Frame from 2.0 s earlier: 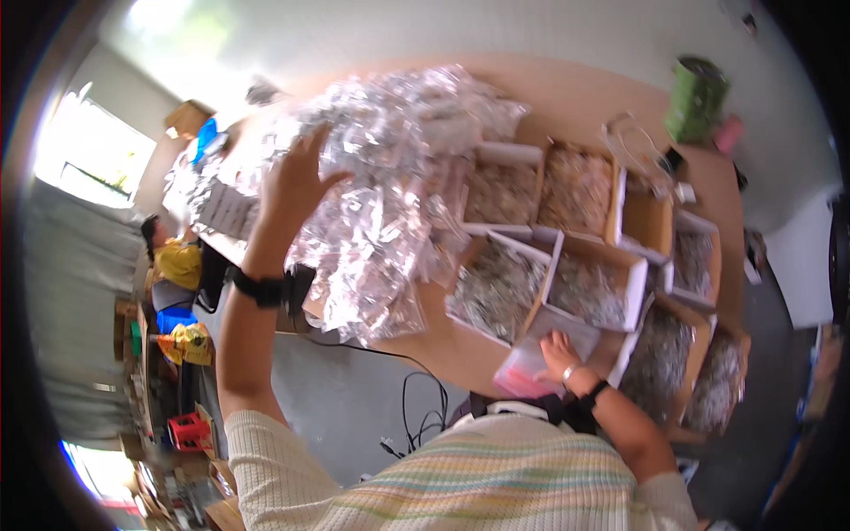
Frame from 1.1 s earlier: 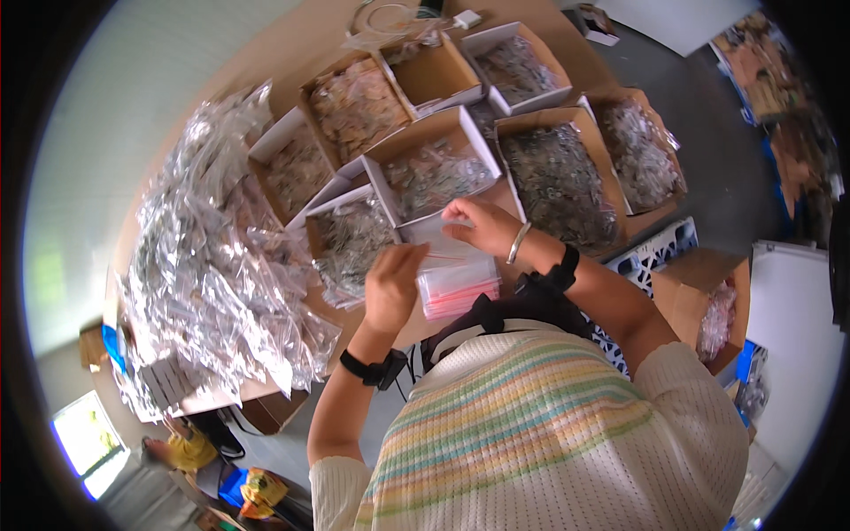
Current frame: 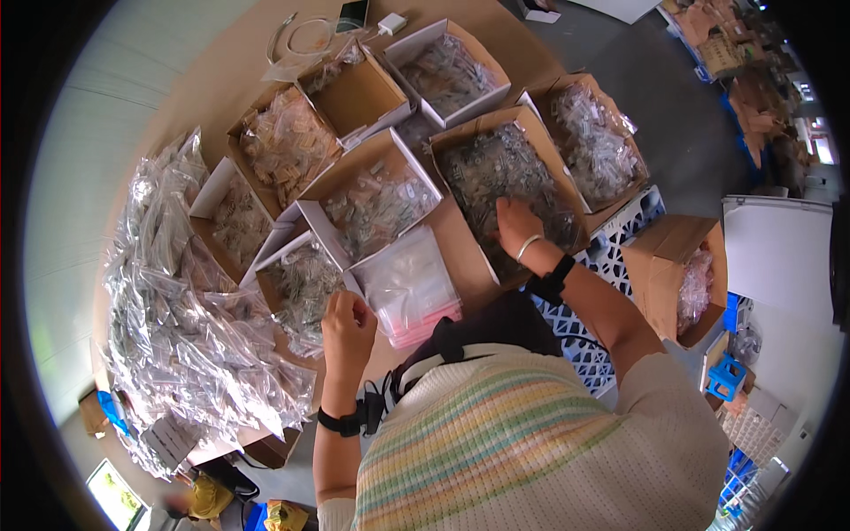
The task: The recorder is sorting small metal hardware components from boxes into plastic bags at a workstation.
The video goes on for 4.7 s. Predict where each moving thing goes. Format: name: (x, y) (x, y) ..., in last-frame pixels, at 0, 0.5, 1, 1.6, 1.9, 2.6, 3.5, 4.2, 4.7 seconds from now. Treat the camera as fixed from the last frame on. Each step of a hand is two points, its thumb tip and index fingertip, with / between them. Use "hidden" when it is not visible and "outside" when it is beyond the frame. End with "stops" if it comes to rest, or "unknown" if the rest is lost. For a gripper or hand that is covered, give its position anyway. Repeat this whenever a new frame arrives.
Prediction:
clear zip bag: (381, 300) (386, 302) (385, 301) (391, 307) (398, 299) (391, 300) (386, 289) (390, 296) (393, 291)
bunch of small metal hardware packets: hidden (511, 219) (494, 153) (479, 148) (513, 142) (581, 111) (526, 62) (425, 76) (367, 26)
left hand: (363, 311)/(361, 306) (368, 334)/(375, 308) (374, 322)/(369, 304) (373, 332)/(376, 322) (381, 325)/(380, 311) (366, 327)/(365, 315) (366, 323)/(364, 309) (376, 316)/(377, 306) (379, 308)/(380, 300)
right hand: (494, 229)/(502, 209) (513, 215)/(502, 214) (488, 171)/(468, 149) (492, 127)/(473, 132) (532, 118)/(531, 134) (566, 121)/(586, 113) (537, 32)/(505, 37) (424, 87)/(421, 87) (335, 25)/(353, 23)

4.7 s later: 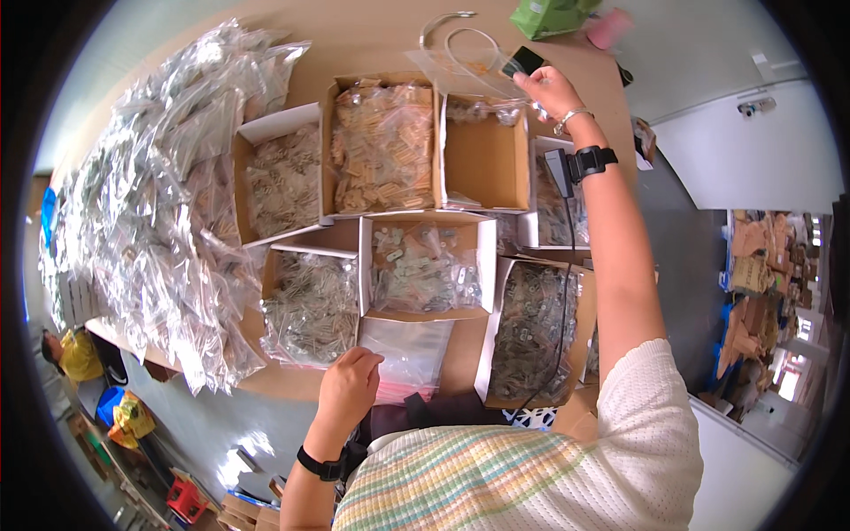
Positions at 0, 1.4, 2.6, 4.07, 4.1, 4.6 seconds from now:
clear zip bag: (396, 361) (386, 371) (387, 357) (380, 356) stops
bunch of small metal hardware packets: (538, 101) (387, 377) hidden hidden hidden hidden
bunch of dowel and screw packets: hidden hidden hidden (441, 127) (437, 128) (344, 149)
left hand: (374, 368)/(379, 361) (361, 374)/(370, 335) (368, 384)/(373, 352) (358, 367)/(359, 366) stops
right hand: (515, 74)/(527, 85) (395, 349)/(386, 345) (416, 365)/(410, 357) (431, 129)/(446, 113) (430, 127)/(443, 112) (325, 130)/(326, 129)

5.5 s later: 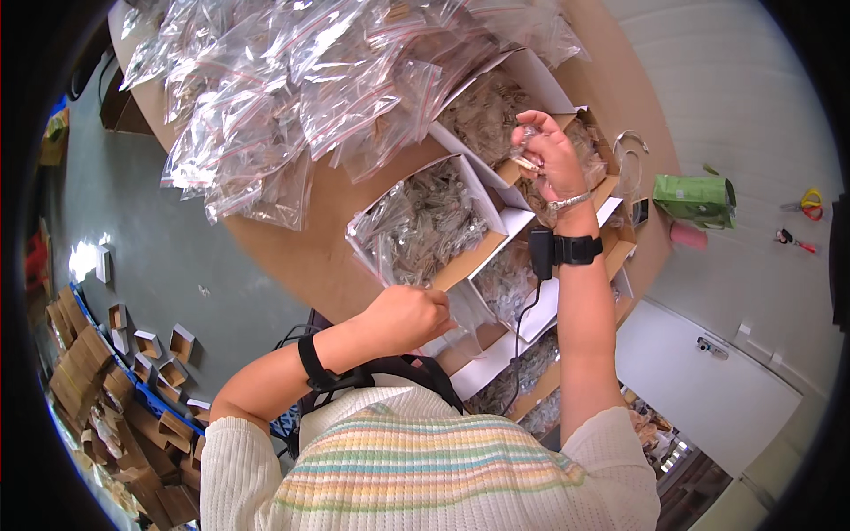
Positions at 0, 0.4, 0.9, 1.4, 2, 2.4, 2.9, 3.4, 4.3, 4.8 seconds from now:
clear zip bag: (461, 319) (464, 322) (460, 310) (463, 340) (458, 323) (457, 319) (458, 318) (455, 315) (400, 218) hidden
clear zip bag: hidden hidden hidden hidden hidden hidden hidden hidden (422, 298) (446, 340)
bunch of dowel and screw packets: (527, 153) (450, 192) (483, 327) (474, 333) hidden hidden hidden hidden hidden hidden
left hand: (447, 327)/(431, 322) (446, 335)/(431, 328) (437, 313)/(448, 297) (442, 334)/(482, 312) (423, 298)/(438, 295) (440, 298)/(448, 293) (443, 309)/(445, 304) (453, 311)/(455, 307) (420, 238)/(442, 225) (435, 341)/(456, 350)
right hand: (526, 128)/(522, 120) (453, 193)/(452, 195) (477, 308)/(477, 304) (497, 332)/(482, 314) (489, 342)/(486, 338) (479, 336)/(484, 334) (472, 327)/(479, 327) (463, 312)/(469, 312) (409, 307)/(423, 300) (447, 320)/(443, 313)

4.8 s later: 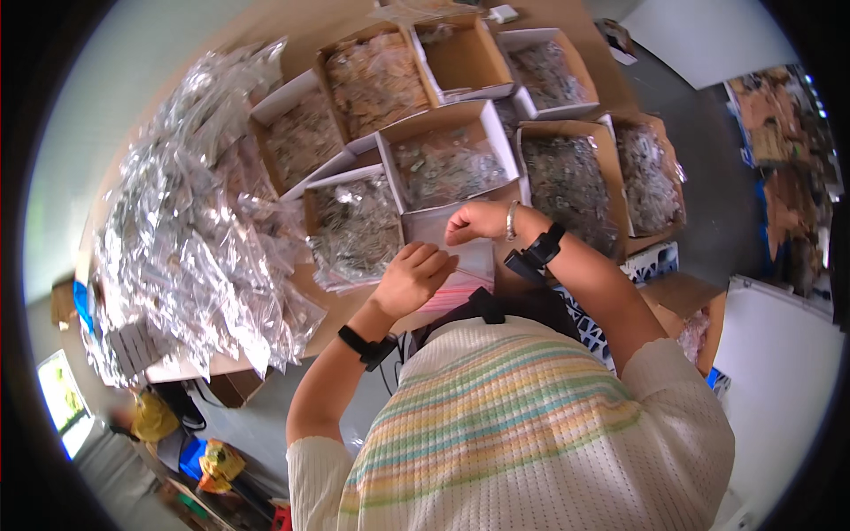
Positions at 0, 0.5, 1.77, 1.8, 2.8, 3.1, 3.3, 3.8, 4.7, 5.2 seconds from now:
clear zip bag: (458, 259) (450, 258) (442, 267) (443, 266) (443, 263) (443, 265) (442, 264) (445, 260) (434, 259) (451, 264)
bunch of small metal hardware packets: hidden hidden (642, 147) (641, 148) (624, 101) (529, 75) (540, 79) (508, 35) (455, 62) (473, 271)
left hand: (439, 273)/(457, 260) (438, 247)/(430, 253) (409, 268)/(427, 255) (411, 267)/(429, 256) (414, 269)/(429, 260) (416, 267)/(430, 258) (417, 266)/(431, 256) (424, 265)/(434, 260) (413, 262)/(419, 254) (450, 277)/(447, 257)
right hand: (447, 246)/(450, 243) (444, 259)/(447, 240) (625, 149)/(635, 152) (627, 153)/(640, 156) (617, 80)/(613, 72) (526, 92)/(529, 82) (534, 91)/(540, 89) (495, 16)/(496, 19) (444, 61)/(457, 56) (454, 269)/(448, 269)

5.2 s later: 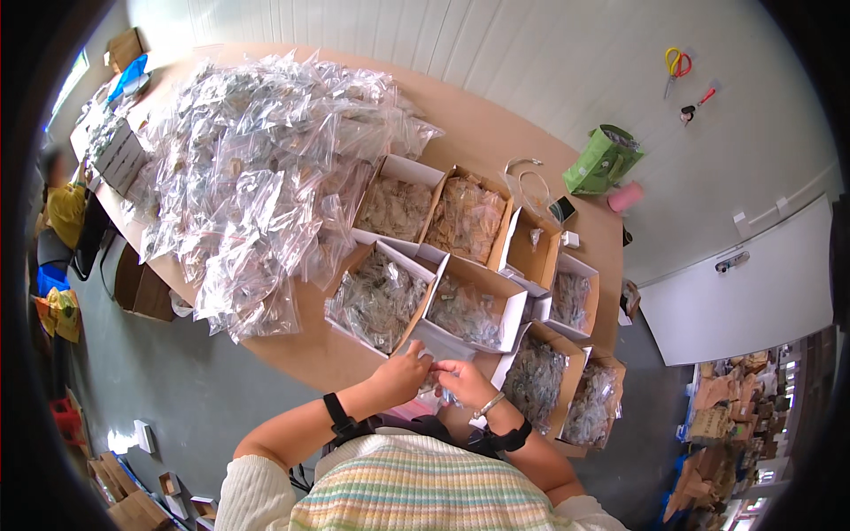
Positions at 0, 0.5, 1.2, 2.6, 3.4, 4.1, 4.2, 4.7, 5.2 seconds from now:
clear zip bag: (428, 372) (424, 368) (410, 352) (411, 359) (419, 349) (423, 348) (423, 348) (425, 349) (420, 310)
bunch of dowel and screw packets: hidden hidden hidden (466, 238) (475, 236) (422, 232) (414, 227) (412, 236) (406, 250)
left hand: (419, 380)/(426, 366) (409, 389)/(427, 356) (382, 363)/(396, 342) (392, 362)/(398, 361) (397, 350)/(406, 348) (399, 354)/(416, 347) (398, 355)/(415, 348) (400, 356)/(417, 349) (395, 274)/(394, 274)
right hand: (430, 375)/(422, 373) (455, 358)/(433, 368) (482, 296)/(483, 288) (464, 229)/(469, 230) (479, 229)/(483, 232) (427, 222)/(428, 213) (419, 218)/(415, 209) (426, 221)/(411, 209) (414, 245)/(407, 229)

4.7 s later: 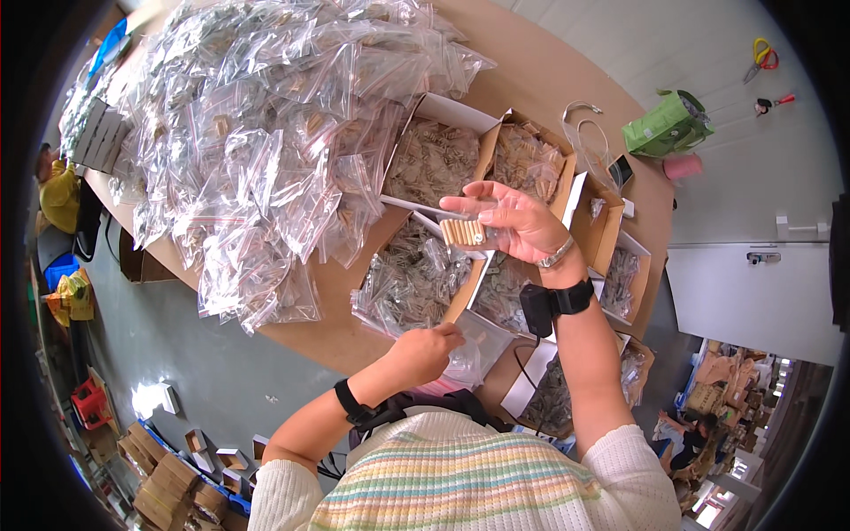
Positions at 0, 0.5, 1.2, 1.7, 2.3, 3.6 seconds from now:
clear zip bag: (470, 352) (477, 337) (477, 337) (477, 337) (484, 338) (480, 363)
bunch of dowel and screw packets: (467, 231) (461, 256) (462, 274) (466, 276) (454, 154) (439, 249)
left hand: (440, 356)/(459, 345) (445, 288)/(441, 279) (455, 285)/(452, 283) (454, 285)/(450, 281) (481, 351)/(477, 343) (457, 375)/(477, 368)
right hand: (488, 214)/(466, 189) (474, 256)/(464, 227) (470, 279)/(466, 251) (476, 280)/(473, 253) (442, 150)/(450, 147) (426, 256)/(441, 250)

